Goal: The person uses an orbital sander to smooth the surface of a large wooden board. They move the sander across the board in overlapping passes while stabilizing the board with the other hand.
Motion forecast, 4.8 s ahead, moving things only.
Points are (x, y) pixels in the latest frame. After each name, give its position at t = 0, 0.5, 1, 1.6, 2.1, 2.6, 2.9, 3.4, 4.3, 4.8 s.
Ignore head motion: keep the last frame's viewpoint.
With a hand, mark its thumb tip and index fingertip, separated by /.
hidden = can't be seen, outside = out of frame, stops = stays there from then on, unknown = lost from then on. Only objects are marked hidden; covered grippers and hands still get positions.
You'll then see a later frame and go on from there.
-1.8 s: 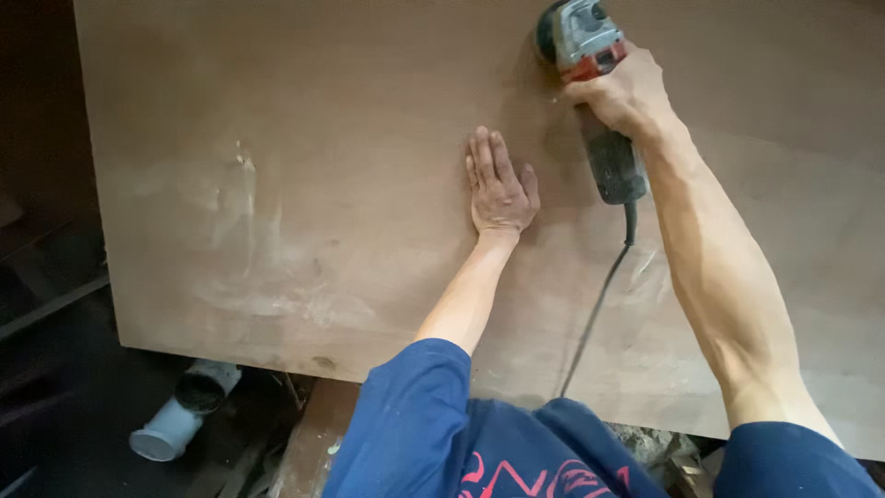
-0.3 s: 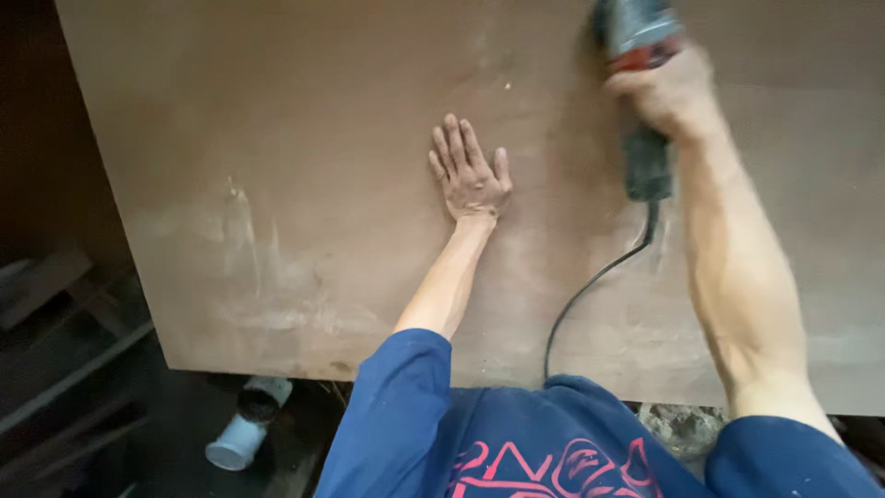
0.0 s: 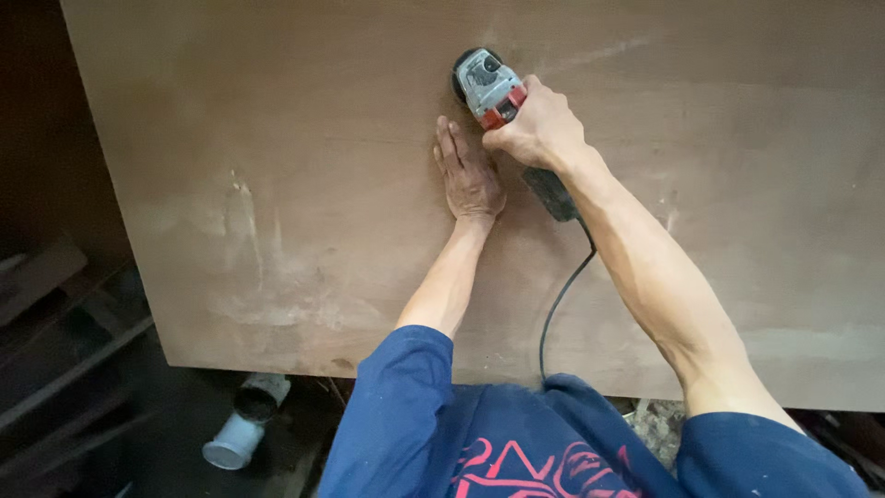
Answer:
gray and red corded sander: (512, 127) (563, 157) (542, 162) (543, 211) (537, 270) (502, 290) (568, 228) (580, 268) (571, 170) (630, 70)
left hand: (487, 154)/(451, 125) (484, 150)/(453, 121) (463, 153)/(436, 129) (421, 206)/(407, 182) (418, 205)/(409, 184) (423, 206)/(415, 188) (430, 210)/(421, 190) (454, 208)/(432, 181) (475, 176)/(438, 138) (490, 146)/(444, 106)
right hand: (495, 141)/(529, 103) (545, 159)/(575, 119) (514, 176)/(543, 138) (520, 227)/(542, 192) (512, 287)/(539, 253) (490, 298)/(516, 259) (538, 235)/(557, 210) (555, 272)/(582, 248) (548, 170)/(584, 143) (600, 62)/(617, 38)

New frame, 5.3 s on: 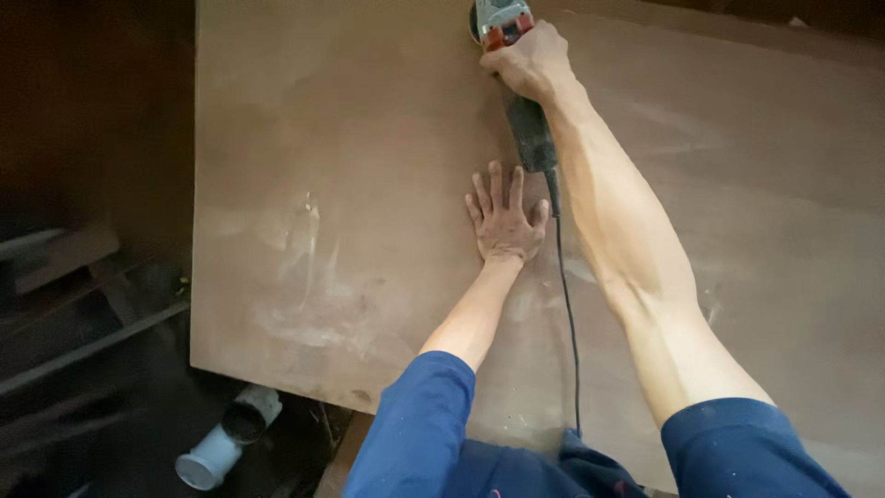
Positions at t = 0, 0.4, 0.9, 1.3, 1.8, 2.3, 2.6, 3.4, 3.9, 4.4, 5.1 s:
gray and red corded sander: (516, 69) (679, 92) outside (790, 124) (491, 55) (419, 67) (414, 55) (393, 112) (475, 21) (660, 97) (325, 43)
left hand: (544, 205)/(516, 168) (543, 200)/(515, 162) (539, 202)/(512, 163) (548, 203)/(517, 161) (433, 175)/(400, 133) (365, 144)/(328, 115) (352, 141)/(312, 120) (332, 144)/(291, 127) (372, 141)/(324, 115) (376, 140)/(323, 109) (368, 142)/(334, 115)
right hand: (492, 66)/(521, 54) (653, 81)/(680, 81) (873, 129)/outside (767, 103)/(770, 95) (467, 56)/(485, 32) (393, 72)/(405, 57) (386, 64)/(403, 48) (373, 125)/(390, 93) (453, 21)/(459, 7) (641, 70)/(653, 65) (305, 43)/(313, 27)

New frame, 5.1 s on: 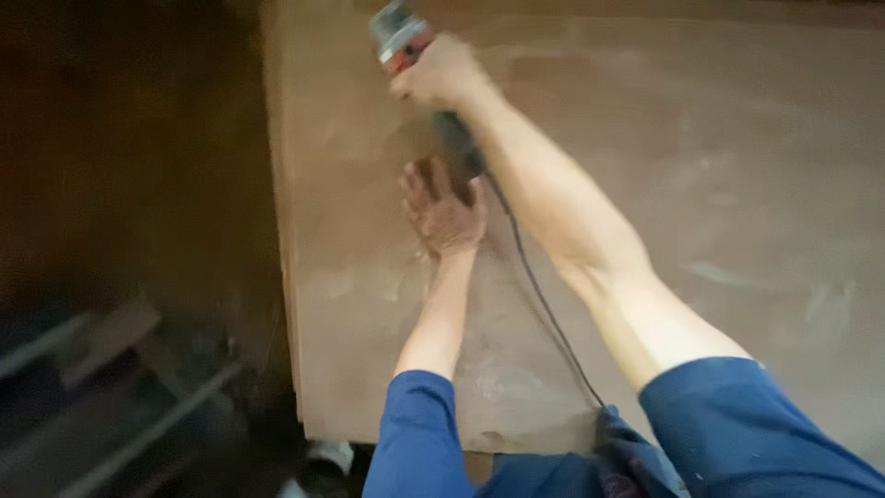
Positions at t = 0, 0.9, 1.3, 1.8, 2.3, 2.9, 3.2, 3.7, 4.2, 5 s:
gray and red corded sander: (426, 86) (770, 206) (568, 314) (540, 260) (536, 392) (515, 418) (611, 405) (625, 494) (867, 420) outside
left hand: (474, 179)/(433, 158) (498, 243)/(468, 229) (466, 353)/(424, 338) (414, 346)/(383, 332) (404, 345)/(383, 330) (400, 351)/(384, 333) (421, 341)/(387, 327) (444, 477)/(400, 479) (674, 435)/(635, 411) (873, 367)/(870, 323)
right hand: (407, 90)/(411, 72) (748, 201)/(764, 181) (546, 332)/(562, 288) (513, 274)/(514, 257) (531, 405)/(535, 358) (515, 437)/(527, 390) (594, 418)/(613, 382) outside/(628, 478) (854, 415)/(855, 401) outside

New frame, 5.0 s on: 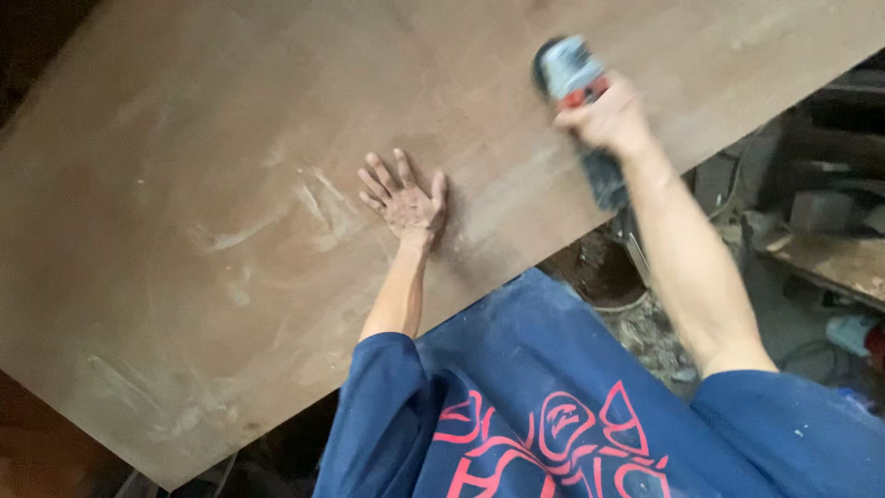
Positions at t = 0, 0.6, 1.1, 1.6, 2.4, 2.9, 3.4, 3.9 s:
gray and red corded sander: (585, 118) (461, 125) (343, 157) (322, 161) (471, 188) (394, 223) (335, 188) (337, 207)
left hand: (442, 179)/(396, 151) (415, 156)/(367, 129) (308, 185)/(251, 183) (284, 196)/(247, 190) (386, 195)/(341, 162) (322, 232)/(275, 229) (315, 233)/(268, 235) (309, 234)/(260, 237)
right hand: (555, 117)/(574, 98) (440, 135)/(465, 95) (324, 175)/(341, 134) (312, 185)/(318, 141) (448, 204)/(461, 172) (388, 242)/(390, 199) (326, 216)/(323, 181) (327, 226)/(326, 187)

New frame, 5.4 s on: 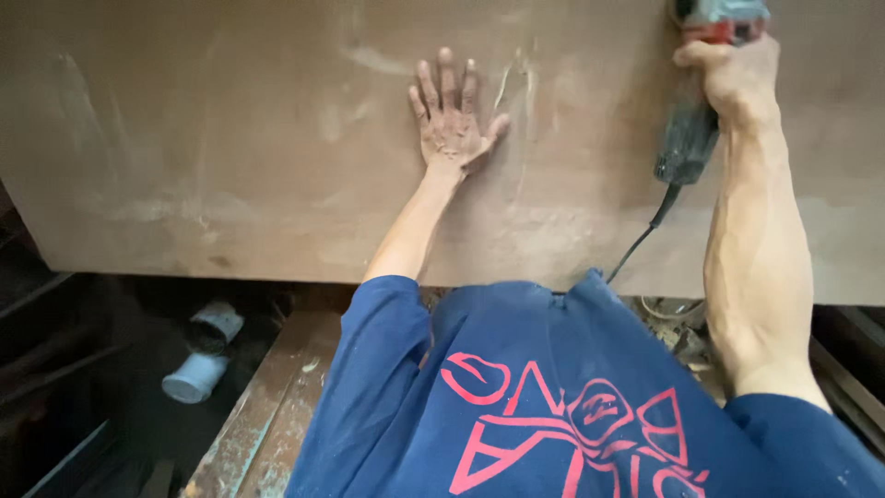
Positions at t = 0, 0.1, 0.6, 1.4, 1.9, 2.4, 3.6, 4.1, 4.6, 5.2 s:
gray and red corded sander: (709, 69) (728, 65) outside outside outside outside (847, 85) outside (884, 97) (716, 161)
left hand: (505, 119)/(468, 61) (518, 109)/(488, 45) (528, 99)/(496, 31) (530, 68)/outside (507, 54)/outside (504, 61)/(474, 4) (622, 115)/(610, 45) (629, 109)/(619, 37) (631, 110)/(621, 38) (624, 104)/(619, 41)
right hand: (679, 61)/(695, 48) (698, 46)/(712, 33) outside outside outside outside (850, 60)/(868, 54) (854, 85)/(864, 83) (836, 82)/(858, 76) (706, 158)/(737, 141)

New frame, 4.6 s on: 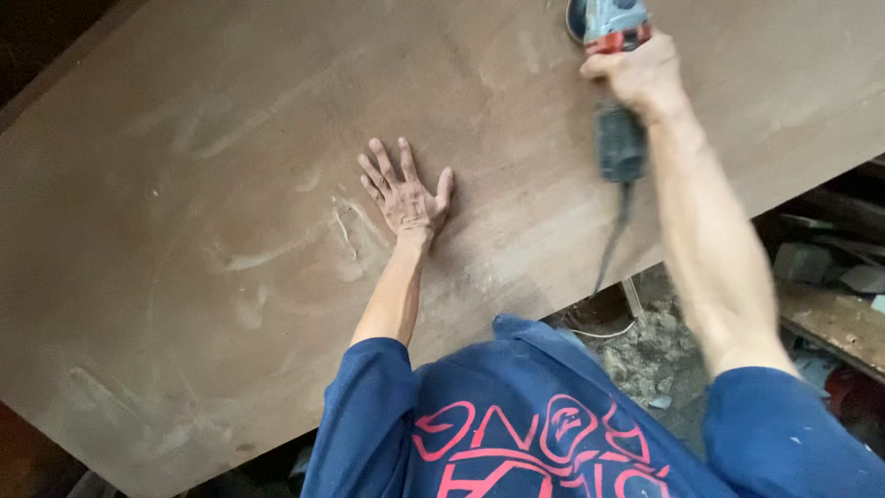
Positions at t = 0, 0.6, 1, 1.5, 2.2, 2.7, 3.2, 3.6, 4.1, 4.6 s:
gray and red corded sander: (617, 72) (535, 186) (673, 191) (589, 228) (601, 271) (702, 188) (820, 27) (651, 43) outside outside
left hand: (449, 184)/(400, 148) (443, 182)/(401, 150) (441, 182)/(401, 149) (440, 179)/(401, 149) (491, 242)/(462, 200) (540, 176)/(497, 143) (579, 117)/(526, 84) (552, 79)/(508, 46) (559, 26)/outside (559, 22)/outside
right hand: (571, 85)/(587, 67) (520, 193)/(544, 159) (641, 183)/(650, 168) (573, 227)/(591, 205) (594, 259)/(608, 248) (691, 184)/(710, 159) (787, 23)/(795, 1) (630, 51)/(652, 6) outside outside

